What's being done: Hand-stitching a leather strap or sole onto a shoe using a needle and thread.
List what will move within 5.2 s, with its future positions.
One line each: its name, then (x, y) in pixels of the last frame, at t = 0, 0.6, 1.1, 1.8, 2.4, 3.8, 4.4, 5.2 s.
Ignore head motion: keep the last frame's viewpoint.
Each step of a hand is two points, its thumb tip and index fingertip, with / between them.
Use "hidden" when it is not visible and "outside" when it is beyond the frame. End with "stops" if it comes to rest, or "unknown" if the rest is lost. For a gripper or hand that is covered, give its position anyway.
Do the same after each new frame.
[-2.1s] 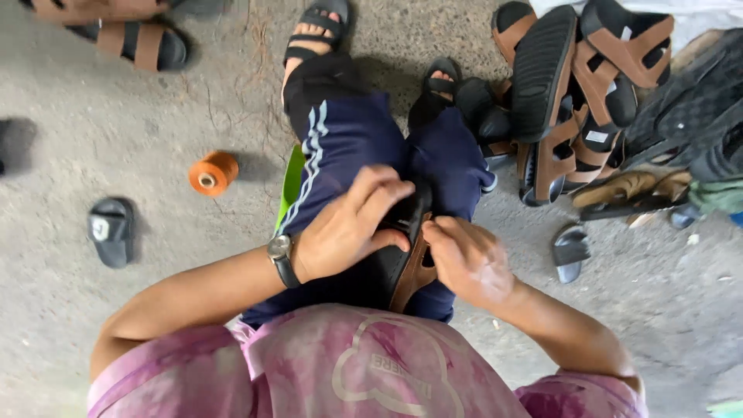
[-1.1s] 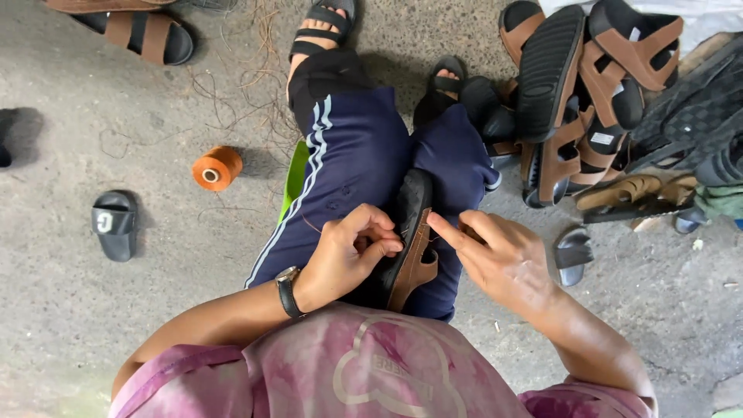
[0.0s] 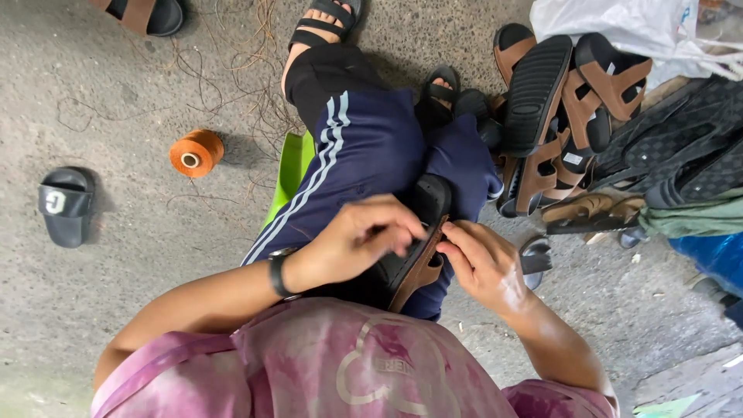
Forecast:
brown-strapped sandal with black sole: (419, 246) (444, 248) (440, 252) (434, 242) (433, 242) (445, 250) (430, 244) (431, 243)
wooden-handled stitching awl: hidden (471, 244) (475, 237) (481, 227) hidden hidden (477, 238) (475, 213)
length of orange thread: hidden (362, 209) (448, 237) (425, 190) (358, 175) (444, 227) (442, 167) (430, 209)
left hand: (412, 234)/(423, 235) (444, 257)/(444, 252) (430, 253)/(406, 222) (394, 112)/(410, 100) (438, 240)/(442, 199) (445, 266)/(451, 230) (488, 57)/(466, 112) (440, 234)/(449, 195)
right hand: (440, 242)/(443, 223) (471, 259)/(461, 248) (500, 271)/(493, 232) (463, 238)/(461, 213) (475, 231)/(450, 213) (689, 236)/(658, 222) (455, 229)/(447, 222) (494, 221)/(455, 204)

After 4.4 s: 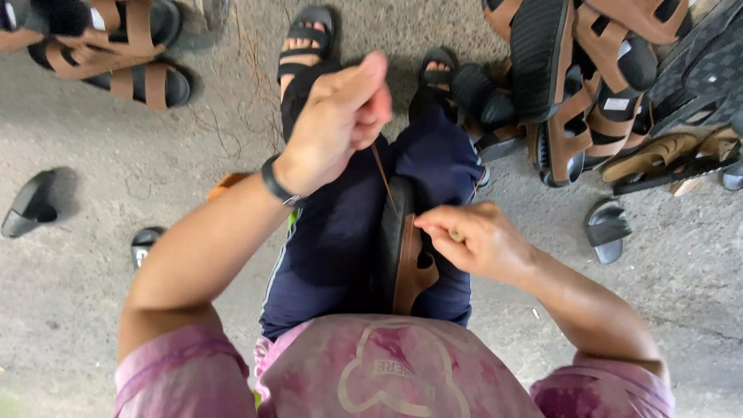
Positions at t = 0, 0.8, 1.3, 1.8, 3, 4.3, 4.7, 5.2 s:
wooden-handled stitching awl: (455, 235) (443, 210) hidden hidden hidden (452, 215) (453, 219) (454, 224)
length of orange thread: (383, 174) (383, 219) (405, 215) (428, 211) (451, 218) (386, 209) (309, 204) (386, 221)
left hand: (375, 58)/(379, 117) (401, 241)/(402, 200) (374, 264)/(370, 265) (415, 233)/(405, 206) (414, 264)/(406, 256) (380, 221)/(381, 173) (407, 248)/(408, 196) (388, 243)/(369, 232)
right hand: (430, 229)/(418, 224) (467, 214)/(418, 205) (436, 222)/(422, 201) (499, 217)/(460, 188) (451, 252)/(436, 238) (454, 226)/(420, 214) (459, 231)/(426, 220) (430, 233)/(426, 209)

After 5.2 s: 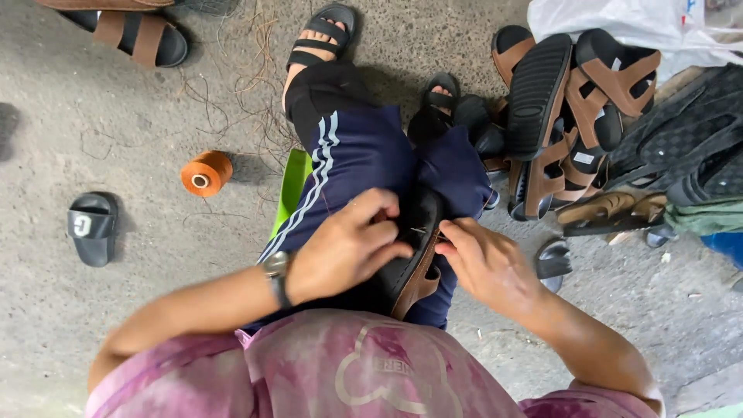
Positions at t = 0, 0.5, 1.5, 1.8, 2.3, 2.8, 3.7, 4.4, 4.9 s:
brown-strapped sandal with black sole: (414, 255) (415, 259) (406, 264) (399, 265) (399, 265) (399, 274) stops
wooden-handled stitching awl: (475, 243) (479, 248) hidden hidden (431, 278) hidden hidden hidden hidden
length of orange thread: (416, 230) (320, 229) (444, 244) (422, 238) (448, 257) (466, 267) (488, 244) (501, 265) (493, 257)
red thread snips: hidden hidden hidden (447, 248) (447, 248) (447, 248) (425, 235) (462, 281) (456, 261)
left hand: (410, 252)/(393, 238) (409, 247)/(404, 240) (408, 262)/(398, 245) (320, 172)/(325, 157) (421, 285)/(429, 292) (413, 259)/(412, 235) (465, 262)/(461, 195) (487, 265)/(481, 276) (475, 244)/(470, 267)
right hand: (442, 248)/(441, 225) (475, 247)/(446, 235) (447, 263)/(443, 262) (479, 297)/(476, 317) (428, 267)/(428, 259) (454, 301)/(480, 271) (418, 237)/(439, 234) (460, 283)/(468, 266) (436, 253)/(451, 242)

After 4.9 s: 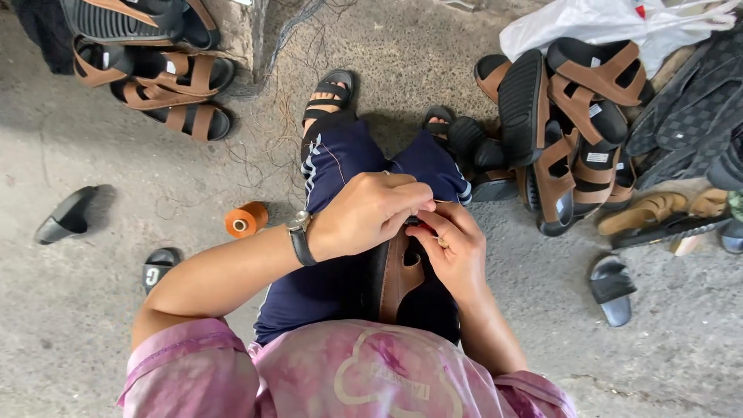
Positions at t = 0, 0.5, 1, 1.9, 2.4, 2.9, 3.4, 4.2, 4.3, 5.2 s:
brown-strapped sandal with black sole: (395, 265) (395, 265) (395, 265) (392, 265) (411, 237) (378, 260) (379, 265) (382, 265) (375, 263) (372, 274)
length of orange thread: (437, 202) (377, 211) (362, 219) (322, 284) (299, 322) (292, 302) (289, 312) (286, 302) (277, 303) (269, 337)
red thread snips: (423, 226) (445, 231) (358, 228) hidden hidden hidden hidden hidden hidden hidden
left hand: (418, 193)/(417, 214) (374, 207)/(368, 156) (358, 221)/(357, 223) (407, 216)/(397, 200) (377, 362)/(392, 368) (365, 352)/(364, 290) (367, 347)/(362, 298) (376, 346)/(374, 293) (372, 345)/(370, 293) (331, 362)/(345, 377)
right hand: (407, 225)/(417, 211) (437, 236)/(441, 210) (386, 220)/(388, 206) (458, 233)/(479, 227) (436, 304)/(437, 261) (380, 293)/(386, 264) (401, 355)/(381, 336) (405, 350)/(380, 326) (388, 334)/(377, 316) (366, 361)/(373, 345)

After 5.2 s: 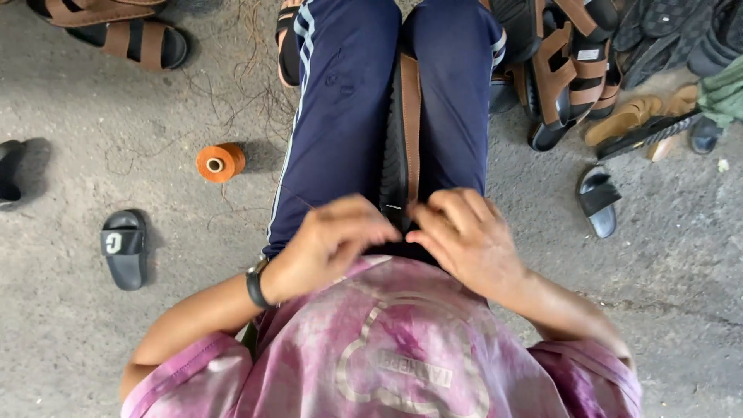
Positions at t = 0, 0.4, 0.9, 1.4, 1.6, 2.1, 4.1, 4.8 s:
wooden-handled stitching awl: hidden (457, 220) (461, 224) (466, 227) (503, 204) (451, 207) hidden hidden
length of orange thread: (300, 200) (394, 215) (376, 207) (424, 210) (380, 194) (319, 170) (426, 206) (484, 200)
left hand: (376, 229)/(400, 236) (387, 227)/(381, 200) (245, 171)/(249, 172) (187, 289)/(153, 285) (209, 138)/(244, 81) (404, 226)/(395, 166) (410, 233)/(405, 231) (424, 226)/(425, 153)
right hand: (413, 230)/(419, 212) (472, 217)/(455, 206) (588, 213)/(575, 203) (445, 217)/(440, 209) (481, 204)/(477, 188) (449, 208)/(415, 192) (708, 170)/(681, 166) (458, 294)/(444, 265)

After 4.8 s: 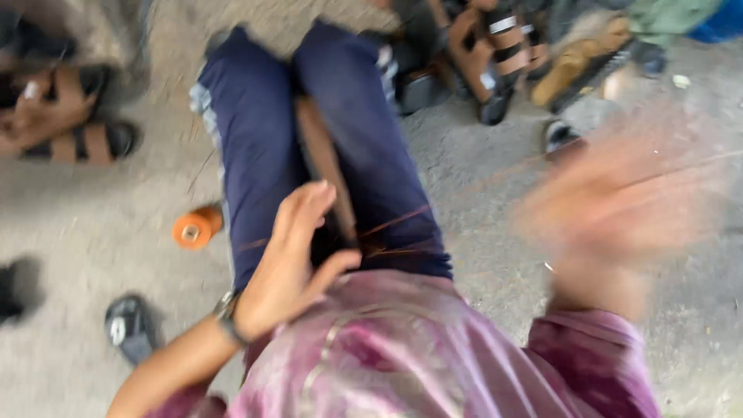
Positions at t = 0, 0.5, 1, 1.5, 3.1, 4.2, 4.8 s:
brown-strapped sandal with black sole: (327, 174) (328, 169) (328, 169) (328, 169) (332, 167) (327, 162) (334, 160)
wooden-handled stitching awl: hidden (406, 257) (385, 215) (381, 220) hidden (376, 211) hidden
length of orange thread: (397, 221) (365, 246) (293, 207) (253, 204) (385, 228) (251, 207) (257, 214)
left hand: (355, 257)/(333, 192) (302, 227)/(332, 238) (247, 154)/(240, 142) (348, 239)/(328, 201) (360, 258)/(350, 256) (339, 234)/(321, 195) (352, 229)/(333, 197)
right hand: (396, 316)/(376, 293) (388, 259)/(378, 256) (391, 220)/(357, 214) (384, 215)/(346, 214) (538, 209)/(543, 195) (378, 215)/(344, 208) (373, 222)/(359, 212)

